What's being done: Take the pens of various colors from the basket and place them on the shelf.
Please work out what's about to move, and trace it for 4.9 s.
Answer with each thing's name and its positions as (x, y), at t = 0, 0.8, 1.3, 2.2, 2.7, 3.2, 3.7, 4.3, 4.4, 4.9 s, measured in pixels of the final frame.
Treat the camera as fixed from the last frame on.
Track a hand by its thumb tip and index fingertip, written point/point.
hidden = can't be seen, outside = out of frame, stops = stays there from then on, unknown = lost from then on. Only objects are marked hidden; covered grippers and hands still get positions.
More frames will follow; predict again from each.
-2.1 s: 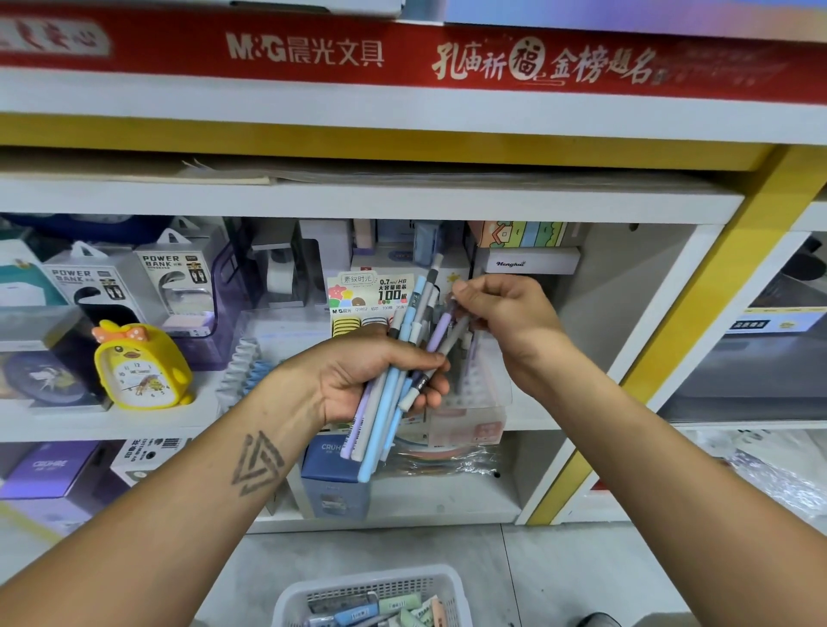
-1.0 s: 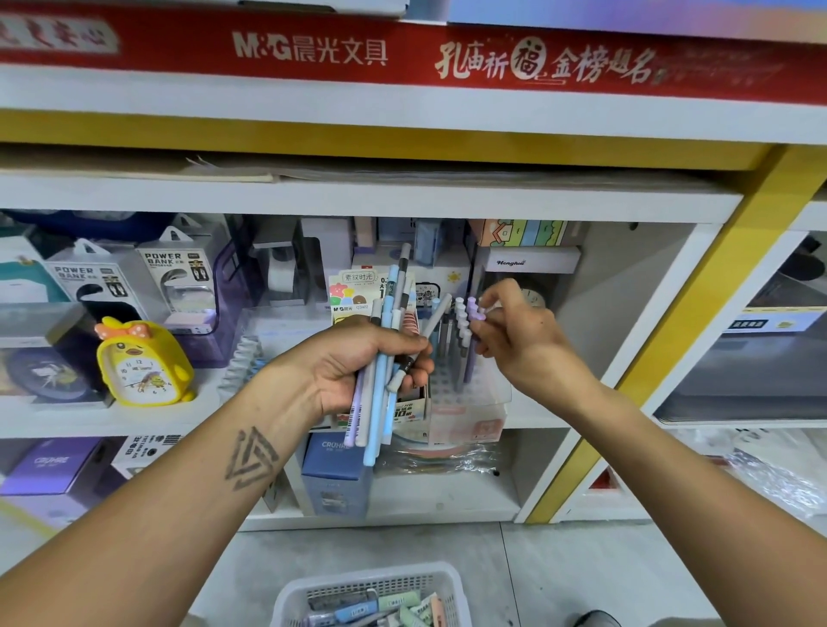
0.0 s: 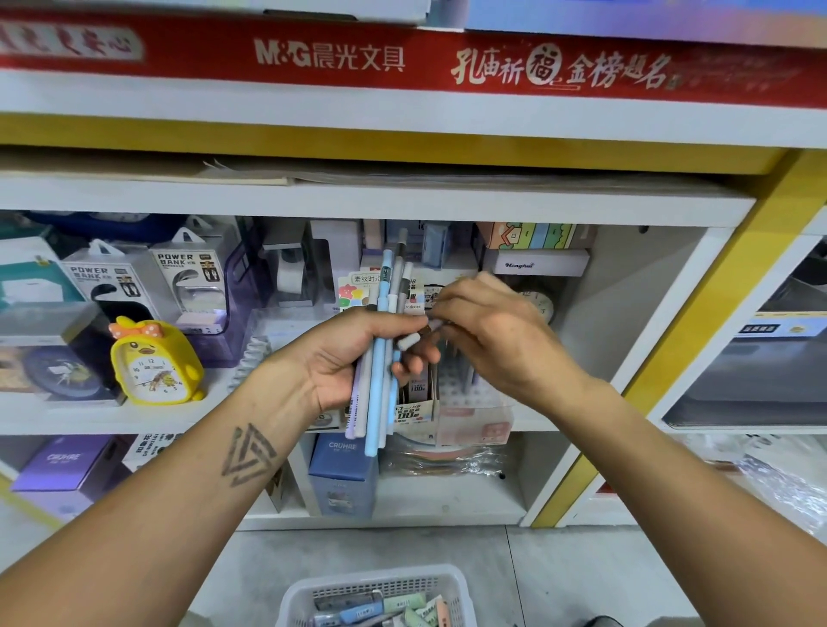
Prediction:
bunch of pastel pens: (376, 359) (378, 369) (380, 369) (389, 404) (373, 380) (366, 367) (375, 357) (297, 330) (287, 338) (204, 359)
gray and white pen: (424, 332) (470, 355) (469, 362) (469, 362) (469, 362) hidden hidden hidden hidden hidden
gray and white pen: hidden (396, 311) (397, 310) (443, 327) (464, 327) (455, 343) hidden hidden hidden hidden
blue eraser: hidden hidden hidden hidden (394, 402) (398, 382) (405, 366) (395, 313) (385, 329) (330, 346)
left hand: (431, 328)/(440, 340) (431, 348)/(434, 361) (432, 351)/(435, 362) (444, 396)/(454, 389) (408, 372)/(418, 357) (411, 361)/(422, 347) (409, 328)/(405, 306) (321, 299)/(324, 295) (309, 300)/(311, 302) (243, 319)/(228, 321)
right hand: (441, 325)/(434, 312) (457, 313)/(451, 301) (460, 312)/(455, 303) (482, 275)/(481, 272) (472, 299)/(473, 287) (455, 320)/(457, 306) (452, 314)/(451, 305) (407, 316)/(399, 305) (404, 317)/(396, 309) (346, 334)/(334, 318)

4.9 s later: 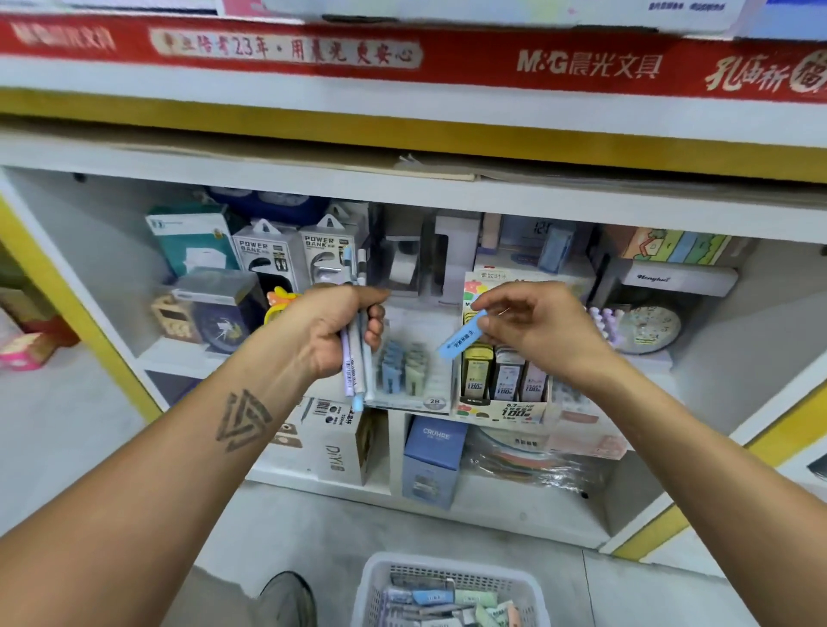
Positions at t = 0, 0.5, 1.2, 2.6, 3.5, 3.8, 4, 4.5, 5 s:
bunch of pastel pens: (354, 334) (308, 352) (308, 357) (525, 375) (532, 400) (507, 398) (486, 381) (492, 376) (506, 375)
blue eraser: (463, 336) (410, 316) (392, 362) hidden hidden hidden hidden hidden hidden
light blue pen: hidden hidden hidden hidden (559, 358) (594, 326) (601, 331) (576, 357) (571, 352)
light blue pen: hidden hidden hidden hidden hidden (503, 410) (482, 395) (491, 391) (502, 384)
left hand: (387, 301)/(379, 302) (345, 318)/(338, 317) (351, 324)/(342, 326) (569, 357)/(574, 351) (608, 393)/(612, 391) (580, 377)/(578, 381) (545, 351)/(542, 356) (539, 341)/(537, 343) (543, 346)/(549, 342)
right hand: (479, 327)/(470, 311) (425, 303)/(421, 294) (413, 332)/(389, 322) (596, 338)/(601, 333) (591, 306)/(584, 309) (659, 280)/(653, 288) (656, 274)/(652, 285) (579, 320)/(580, 319) (580, 324)/(578, 320)

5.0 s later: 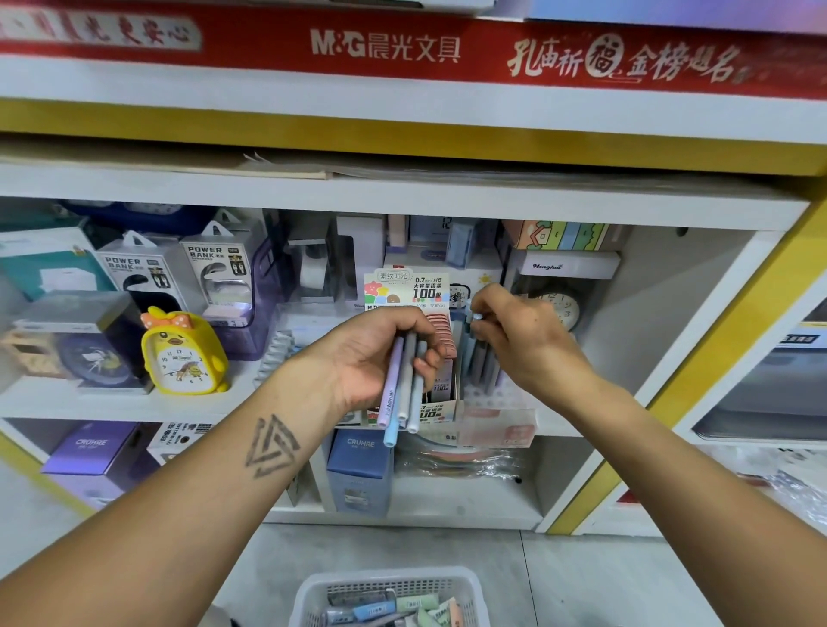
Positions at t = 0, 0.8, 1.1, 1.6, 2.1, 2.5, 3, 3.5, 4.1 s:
bunch of pastel pens: (402, 379) (416, 403) (413, 396) (389, 364) (401, 365) (420, 367) (413, 357) (433, 364) (435, 372)
light blue pen: (398, 388) (413, 412) (448, 347) (478, 338) (467, 361) hidden hidden hidden hidden
gray and white pen: hidden hidden hidden hidden (422, 365) (444, 364) (522, 328) (505, 363) hidden
gray and white pen: hidden hidden hidden hidden (398, 368) (418, 370) (415, 357) (432, 367) (437, 372)
purple pen: hidden hidden hidden hidden (410, 365) (431, 365) (425, 355) (445, 357) (451, 363)
purple pen: hidden hidden hidden (375, 365) (385, 368) (402, 372) (404, 360) (422, 369) (426, 374)
left hand: (437, 344)/(442, 340) (475, 382)/(494, 368) (470, 386)/(482, 369) (419, 349)/(438, 339) (433, 349)/(453, 337) (458, 356)/(477, 342) (441, 329)/(454, 321) (461, 340)/(473, 326) (471, 352)/(480, 337)
right hand: (477, 318)/(475, 314) (441, 339)/(449, 346) (482, 294)/(475, 296) (480, 305)/(483, 302) (467, 330)/(469, 331) (477, 297)/(469, 291) (539, 289)/(535, 287) (511, 329)/(510, 325) (504, 332)/(502, 336)

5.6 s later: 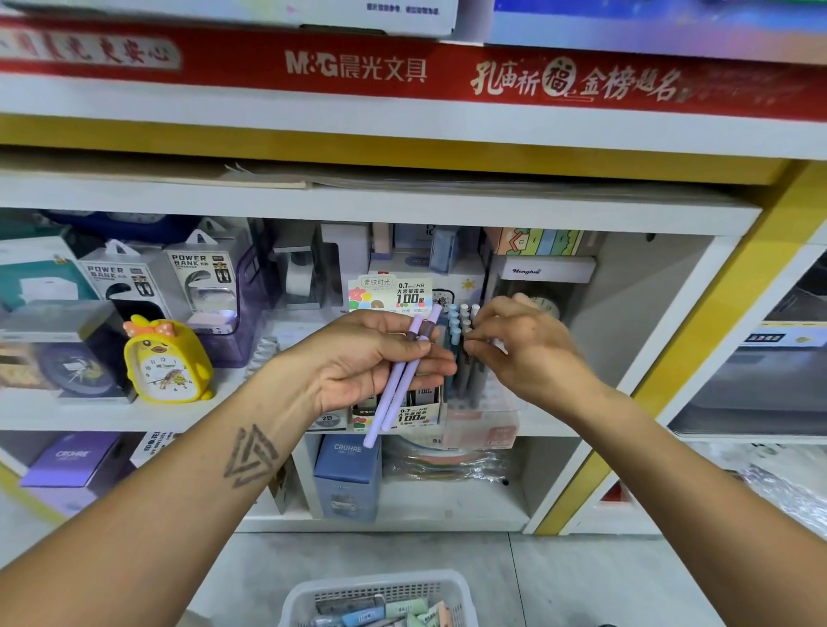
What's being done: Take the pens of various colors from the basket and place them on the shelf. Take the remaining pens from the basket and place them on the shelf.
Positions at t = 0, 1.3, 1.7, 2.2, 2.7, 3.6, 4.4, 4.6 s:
purple pen: (411, 368) (492, 366) hidden hidden hidden hidden hidden hidden
purple pen: (390, 385) (446, 368) (480, 358) (498, 370) (492, 377) hidden hidden hidden
left hand: (429, 357)/(442, 346) (464, 343)/(471, 329) (475, 334)/(483, 320) (457, 368)/(487, 326) (450, 369)/(487, 326) outside outside outside/(355, 621)
right hand: (468, 339)/(469, 339) (501, 344)/(494, 342) (517, 300)/(511, 296) (501, 344)/(512, 340) (495, 356)/(492, 356) outside outside outside

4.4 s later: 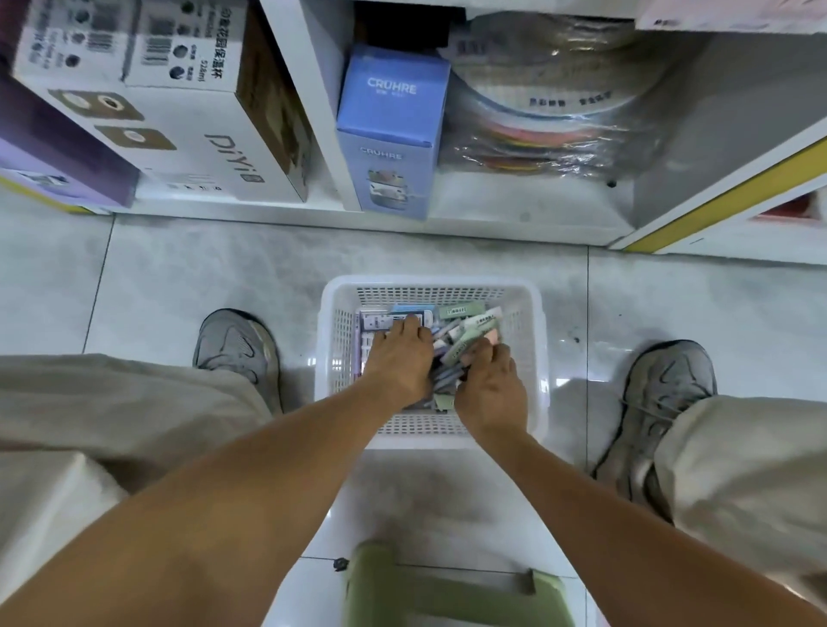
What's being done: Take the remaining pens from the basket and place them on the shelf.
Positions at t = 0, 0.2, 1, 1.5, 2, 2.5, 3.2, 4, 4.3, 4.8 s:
bunch of assorted pens: (439, 368) (439, 368) (455, 362) (437, 375) (408, 365) (401, 365) (417, 295) hidden hidden hidden
pink eraser: (491, 336) hidden hidden hidden (478, 343) (478, 350) (542, 296) hidden outside outside
left hand: (414, 372)/(419, 327) (420, 363)/(405, 315) (458, 382)/(445, 343) (450, 382)/(447, 365) (434, 380)/(432, 362) (432, 384)/(426, 365) (482, 309)/(475, 288) unknown
right hand: (471, 377)/(487, 341) (477, 371)/(496, 337) (470, 365)/(467, 346) (472, 375)/(464, 347) (457, 353)/(461, 341) (462, 358)/(470, 355) (556, 259)/(557, 257) unknown

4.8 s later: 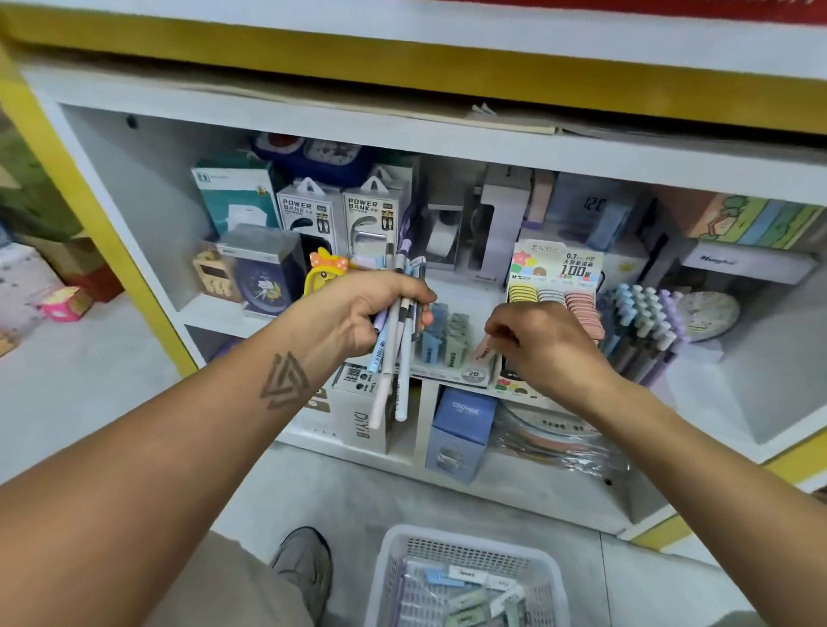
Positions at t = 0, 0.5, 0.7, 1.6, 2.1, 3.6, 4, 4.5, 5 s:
bunch of assorted pens: (394, 330) (412, 331) (437, 315) (570, 317) (579, 325) (526, 286) (540, 304) (602, 333) (604, 330)
gray and white pen: (406, 359) (425, 353) (456, 348) (685, 329) (679, 361) hidden hidden (671, 371) (671, 371)
pale pink pen: (386, 365) (408, 362) (439, 354) (575, 358) (584, 370) (597, 359) (656, 344) (748, 339) (695, 337)
left hand: (430, 305)/(428, 305) (445, 297)/(440, 295) (470, 287)/(462, 286) (606, 293)/(603, 289) (620, 301)/(613, 296) (562, 266)/(554, 266) (584, 284)/(570, 279) (652, 318)/(639, 314) (656, 328)/(643, 323)
right hand: (494, 338)/(492, 337) (488, 350)/(476, 358) (480, 311)/(485, 323) (687, 331)/(702, 261) (687, 343)/(685, 322) (593, 398)/(594, 303) (651, 375)/(682, 256) (783, 302)/(798, 285) (709, 320)/(705, 322)

